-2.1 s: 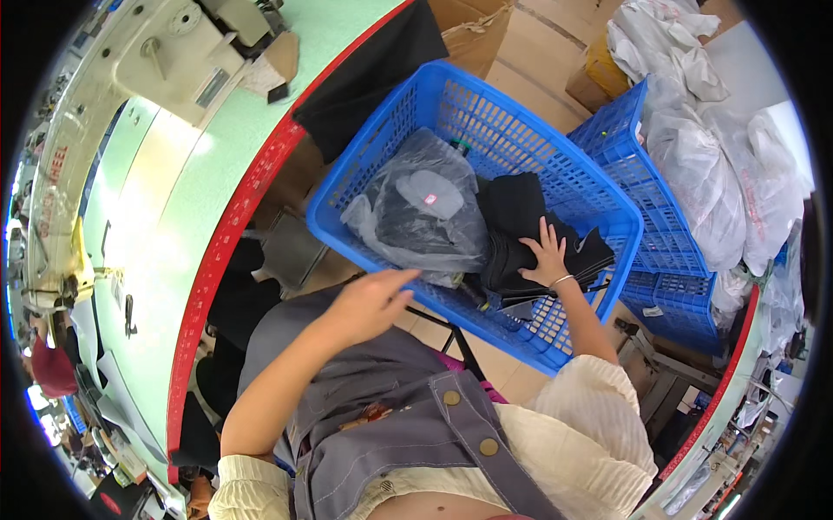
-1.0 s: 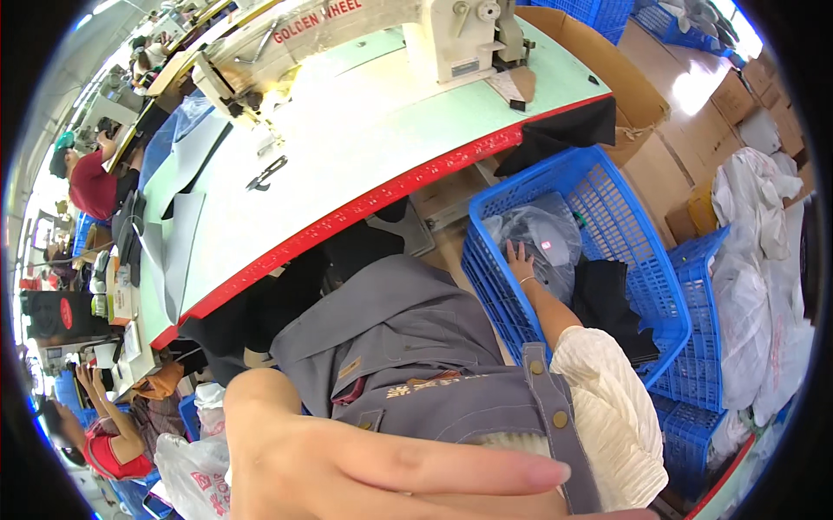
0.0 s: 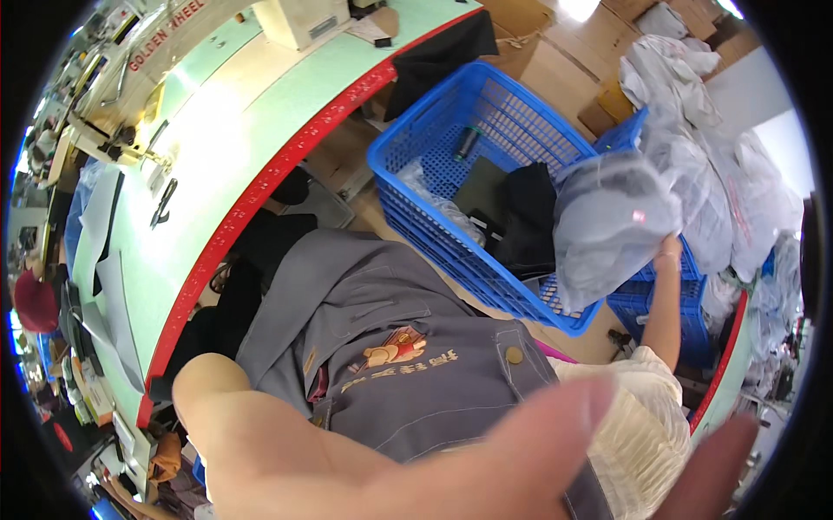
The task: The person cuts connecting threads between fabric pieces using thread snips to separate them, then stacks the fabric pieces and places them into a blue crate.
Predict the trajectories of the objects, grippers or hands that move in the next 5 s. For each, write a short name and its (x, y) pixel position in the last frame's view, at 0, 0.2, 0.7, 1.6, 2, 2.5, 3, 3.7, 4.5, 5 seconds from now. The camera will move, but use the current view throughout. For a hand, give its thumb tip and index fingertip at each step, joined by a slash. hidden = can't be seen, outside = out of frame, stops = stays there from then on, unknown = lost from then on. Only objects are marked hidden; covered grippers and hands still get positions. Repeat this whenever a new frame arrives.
clear plastic bag of fabric pieces: (614, 224) (609, 240) (604, 240) hidden hidden hidden hidden hidden hidden hidden
black thread snips: (164, 203) (164, 203) (164, 203) (169, 203) (171, 196) (157, 317) (191, 339) (189, 347) (139, 303) hidden
stack of black fabric pieces: hidden hidden hidden (212, 375) (191, 413) (242, 387) (277, 377) (278, 383) (255, 377) (254, 373)
grey and black sewn fabric piece: (111, 318) (111, 318) (111, 318) (111, 318) (111, 318) (111, 318) (111, 318) (152, 266) (127, 220) (98, 257)
right hand: (665, 229)/(659, 226) (646, 253)/(643, 254) (707, 231)/(713, 225) (179, 196)/(170, 193) (168, 186)/(171, 181) (167, 306)/(152, 304) (203, 320)/(191, 328) (199, 329)/(188, 332) (142, 287)/(129, 290) (65, 310)/(66, 303)

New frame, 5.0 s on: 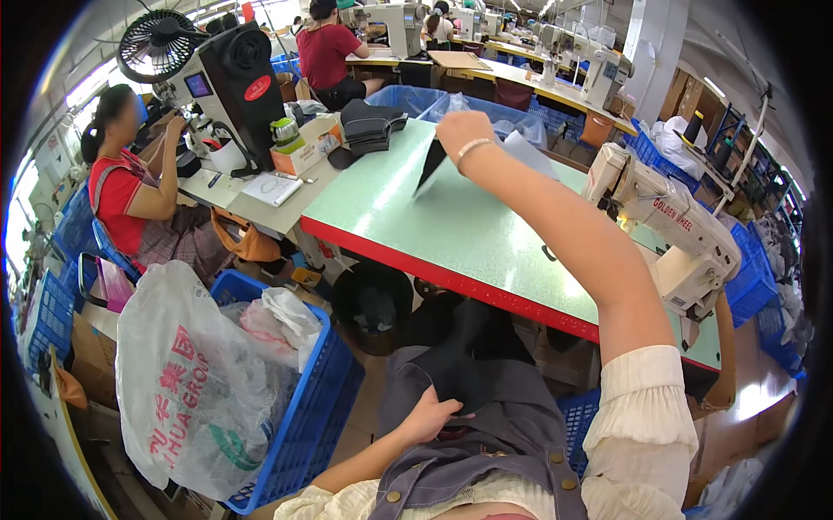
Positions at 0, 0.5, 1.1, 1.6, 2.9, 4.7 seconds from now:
black thread snips: hidden hidden (525, 385) hidden (501, 301) (490, 429)
stack of black fabric pieces: (440, 370) (454, 332) (481, 372) (492, 338) (463, 382) (476, 366)
grey and black sewn fabric piece: (449, 156) (484, 277) (461, 321) (498, 325) hidden hidden
grey and black sewn fabric piece: (486, 160) (486, 160) (486, 160) (486, 160) (507, 240) (495, 355)
left hand: (461, 402)/(460, 374) (482, 375)/(482, 355) (476, 382)/(481, 370) (467, 384)/(472, 354) (436, 429)/(445, 411) (464, 413)/(458, 404)
right hand: (450, 139)/(452, 139) (517, 335)/(515, 301) (509, 383)/(521, 350) (534, 394)/(533, 403) (518, 302)/(516, 298) (498, 412)/(487, 400)

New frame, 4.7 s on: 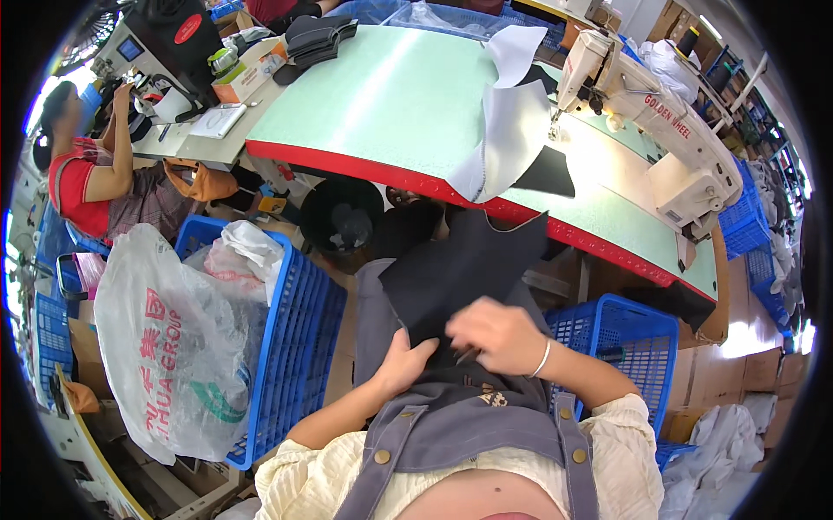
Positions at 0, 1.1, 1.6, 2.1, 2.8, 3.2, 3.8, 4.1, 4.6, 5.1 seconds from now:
black thread snips: (466, 354) (459, 210) (555, 182) (636, 162) (453, 346) (436, 345) (483, 308) (511, 257) (480, 210) (485, 198)
stack of black fabric pieces: (449, 279) (434, 292) (437, 291) (437, 287) (444, 278) (432, 268) (432, 278) (425, 281) (437, 290) (432, 289)
grey and black sewn fabric piece: (513, 146) (513, 144) (524, 107) (575, 135) (472, 246) (471, 230) hidden hidden hidden hidden
left hand: (439, 335)/(434, 324) (425, 349)/(424, 326) (428, 338)/(426, 320) (427, 336)/(425, 320) (404, 324)/(430, 327) (397, 292)/(434, 292) (428, 326)/(429, 309) (420, 339)/(426, 315) (424, 352)/(432, 328) (424, 352)/(430, 331)
right hand: (474, 334)/(460, 321) (472, 209)/(473, 200) (525, 143)/(519, 135) (618, 146)/(612, 139) (445, 338)/(420, 322) (440, 333)/(417, 316) (472, 295)/(451, 296) (490, 257)/(502, 235) (488, 217)/(483, 200) (496, 219)/(484, 201)

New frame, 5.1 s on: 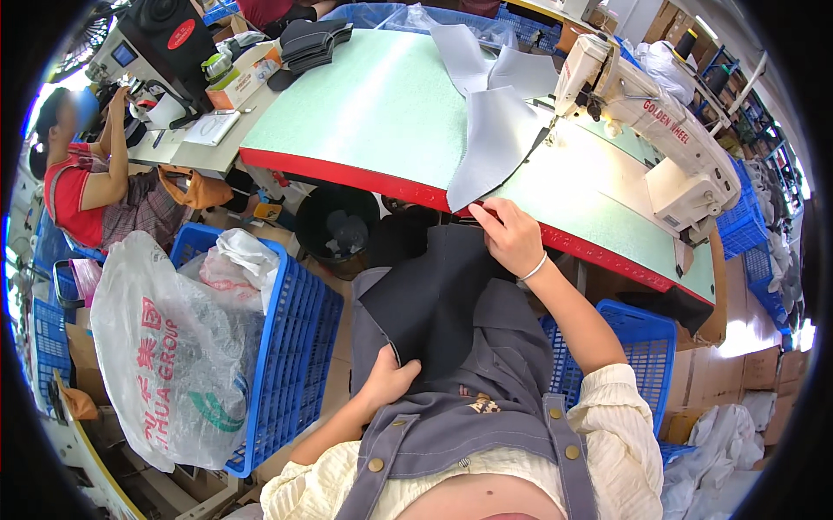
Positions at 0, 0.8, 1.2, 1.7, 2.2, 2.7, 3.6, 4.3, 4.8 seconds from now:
black thread snips: (479, 205) (480, 201) (449, 217) (445, 218) (447, 210) (461, 213) (487, 219) (470, 213) (459, 181)
grey and black sewn fabric piece: (498, 143) (498, 143) (498, 143) (483, 145) (498, 143) (441, 265) hidden hidden hidden
grey and black sewn fabric piece: (492, 65) (492, 65) (492, 65) (492, 65) (492, 65) (492, 65) (492, 65) (471, 136) (472, 125)
right hand: (490, 226)/(479, 209) (487, 226)/(478, 205) (467, 219)/(459, 206) (459, 218)/(453, 204) (451, 201)/(453, 191) (451, 373)/(454, 368) (495, 223)/(499, 206) (478, 218)/(485, 210) (474, 182)/(438, 166)

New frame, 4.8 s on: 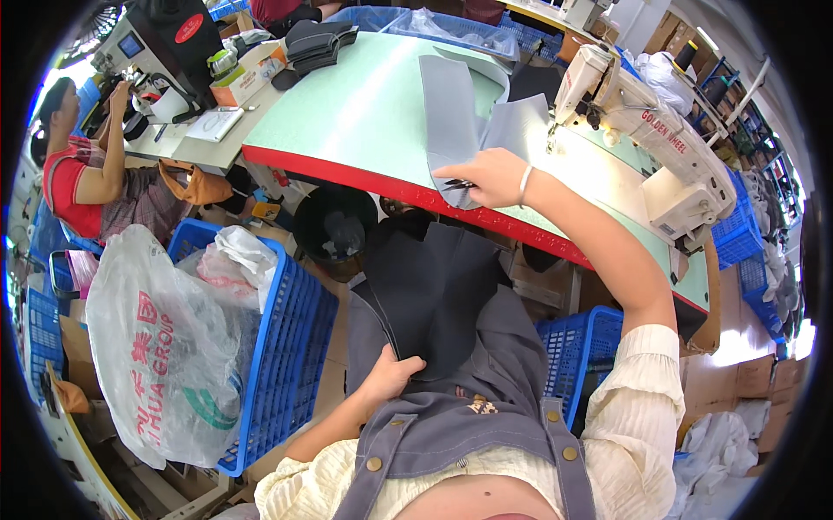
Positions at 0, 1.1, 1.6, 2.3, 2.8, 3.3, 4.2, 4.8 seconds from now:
black thread snips: (459, 185) hidden (445, 354) (495, 233) (464, 222) (465, 195) (468, 205) (471, 212)
grey and black sewn fabric piece: (475, 130) (380, 49) (433, 268) hidden hidden hidden hidden hidden
grey and black sewn fabric piece: (508, 75) (508, 75) (508, 75) (508, 75) (508, 75) (506, 136) (425, 285) hidden
grey and black sewn fabric piece: hidden hidden (454, 75) (454, 75) (454, 75) (454, 75) (454, 75) (480, 153)
left hand: (425, 363)/(426, 335) (426, 358)/(428, 331) (422, 334)/(436, 326) (422, 364)/(423, 337) (428, 360)/(429, 340) (430, 345)/(428, 329) (420, 349)/(417, 334) (422, 353)/(424, 339)
right hand: (474, 186)/(439, 170) (371, 12)/(364, 1) (463, 340)/(451, 332) (496, 241)/(501, 216) (476, 230)/(476, 212) (469, 205)/(468, 189) (479, 286)/(482, 265) (488, 219)/(483, 205)

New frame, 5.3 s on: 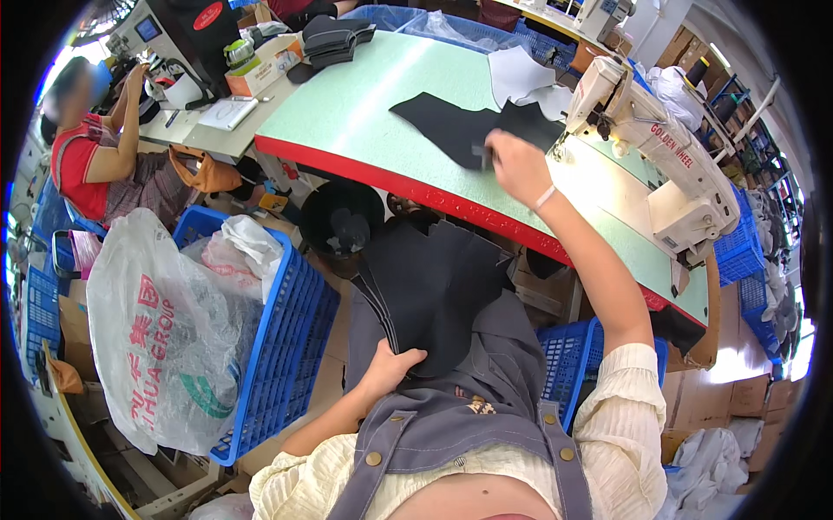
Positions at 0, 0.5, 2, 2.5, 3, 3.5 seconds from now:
black thread snips: (484, 156) (462, 66) (479, 223) (467, 209) (467, 200) (455, 146)
grey and black sewn fabric piece: (475, 130) (450, 105) (434, 286) hidden hidden hidden
grey and black sewn fabric piece: (526, 81) (526, 81) (526, 81) (477, 143) (475, 129) (448, 109)
left hand: (421, 350)/(423, 338) (418, 350)/(419, 334) (427, 354)/(425, 334) (430, 352)/(428, 332) (435, 349)/(433, 331) (438, 346)/(437, 327)
right hand: (493, 151)/(492, 145) (469, 71)/(477, 63) (496, 230)/(492, 218) (480, 217)/(475, 202) (470, 196)/(466, 179) (471, 149)/(468, 148)

